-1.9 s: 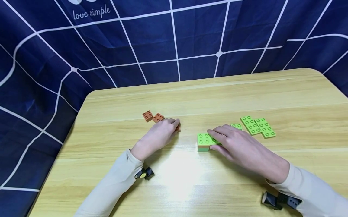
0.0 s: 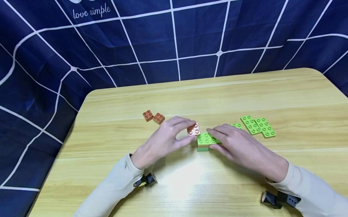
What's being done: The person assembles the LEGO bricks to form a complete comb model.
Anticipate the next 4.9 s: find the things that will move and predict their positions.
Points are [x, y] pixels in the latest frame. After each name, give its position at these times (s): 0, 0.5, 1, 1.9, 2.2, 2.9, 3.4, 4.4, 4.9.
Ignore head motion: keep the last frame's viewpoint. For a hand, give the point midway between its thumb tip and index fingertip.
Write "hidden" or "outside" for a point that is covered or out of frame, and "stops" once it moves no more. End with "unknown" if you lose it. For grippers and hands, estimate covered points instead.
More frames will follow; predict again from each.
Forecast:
brown 2x2 brick: [194, 130] [197, 133] [199, 136] [201, 136] stops
left hand: [201, 131] [205, 134] stops
right hand: [214, 139] [214, 139] [211, 139] [211, 137] [209, 134] stops

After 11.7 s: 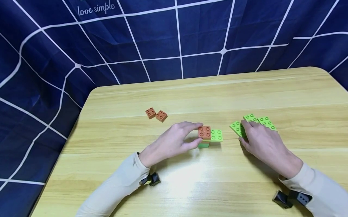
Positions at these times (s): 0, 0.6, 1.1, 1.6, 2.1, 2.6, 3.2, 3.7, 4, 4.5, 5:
lime green 2x4 plate: [240, 131] [239, 130] [238, 128] [235, 125] [231, 124] [232, 123] [231, 124] [231, 122] [229, 122] [221, 125] [214, 129]
right hand: [248, 131] [249, 130] [248, 130] [244, 127] [241, 126] [241, 125] [241, 126] [242, 124] [240, 124] [233, 128] [224, 130]

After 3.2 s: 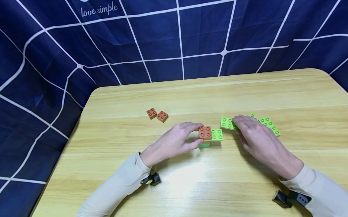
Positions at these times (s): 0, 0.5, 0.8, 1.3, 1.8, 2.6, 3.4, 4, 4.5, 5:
lime green 2x4 plate: [232, 124] [232, 122] [230, 122] [222, 125] [215, 128] [211, 130] stops
right hand: [242, 126] [243, 125] [241, 125] [233, 128] [225, 130] [219, 131] [218, 131] [215, 128] stops

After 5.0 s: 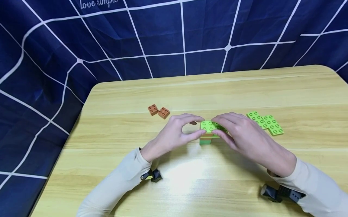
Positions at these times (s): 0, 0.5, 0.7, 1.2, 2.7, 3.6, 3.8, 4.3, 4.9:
left hand: [210, 127] [210, 127] [209, 127] [209, 128] [209, 126] [198, 117] [185, 111] [168, 113] [171, 117]

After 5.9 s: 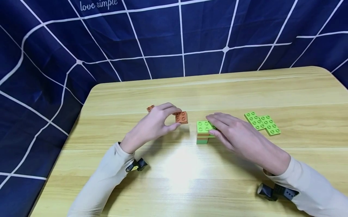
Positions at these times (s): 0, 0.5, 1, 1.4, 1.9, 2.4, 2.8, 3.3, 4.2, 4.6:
brown 2x2 brick: [182, 118] [189, 119] [198, 121] [203, 124] [205, 125] [204, 124] stops
left hand: [186, 118] [193, 120] [201, 123] [206, 126] [210, 127] [209, 125] [209, 123] stops

